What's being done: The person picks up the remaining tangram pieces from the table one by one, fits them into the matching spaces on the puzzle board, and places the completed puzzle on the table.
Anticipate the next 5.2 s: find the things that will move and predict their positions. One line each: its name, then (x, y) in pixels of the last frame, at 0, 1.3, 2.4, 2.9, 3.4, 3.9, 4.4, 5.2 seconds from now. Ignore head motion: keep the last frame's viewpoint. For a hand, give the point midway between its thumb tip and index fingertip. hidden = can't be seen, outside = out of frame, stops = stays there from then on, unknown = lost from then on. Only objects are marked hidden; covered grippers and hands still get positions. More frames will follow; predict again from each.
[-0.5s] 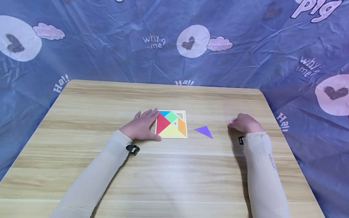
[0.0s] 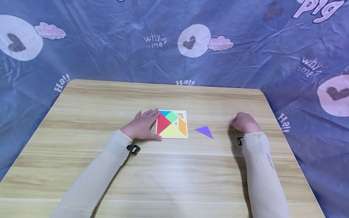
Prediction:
small pink triangle tangram piece: (231, 123) (221, 121) (220, 120) (219, 123) (211, 117) (199, 116) (182, 119) (176, 123)
right hand: (237, 126) (226, 122) (223, 120) (223, 117) (218, 112) (206, 112) (189, 116) (181, 118)

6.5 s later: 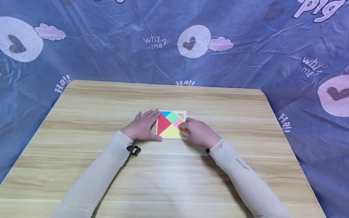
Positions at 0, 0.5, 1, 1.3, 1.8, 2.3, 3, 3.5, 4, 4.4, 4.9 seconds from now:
purple triangle tangram piece: (204, 132) (204, 132) (204, 132) (204, 132) (204, 132) (204, 132) (204, 130) (204, 130) (204, 130) (204, 126) (206, 123)
right hand: (183, 132) (200, 116) (210, 113) (208, 118) (209, 131) (209, 133) (210, 131) (210, 131) (209, 130) (210, 126) (213, 120)

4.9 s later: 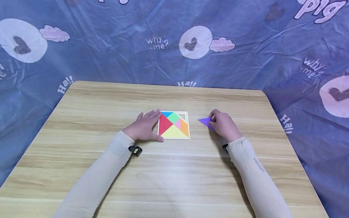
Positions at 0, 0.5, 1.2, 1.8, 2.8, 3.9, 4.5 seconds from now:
purple triangle tangram piece: (207, 122) (209, 120) (204, 111) (184, 112) (182, 114) stops
right hand: (214, 121) (217, 119) (212, 111) (191, 112) (188, 113) (186, 116) unknown

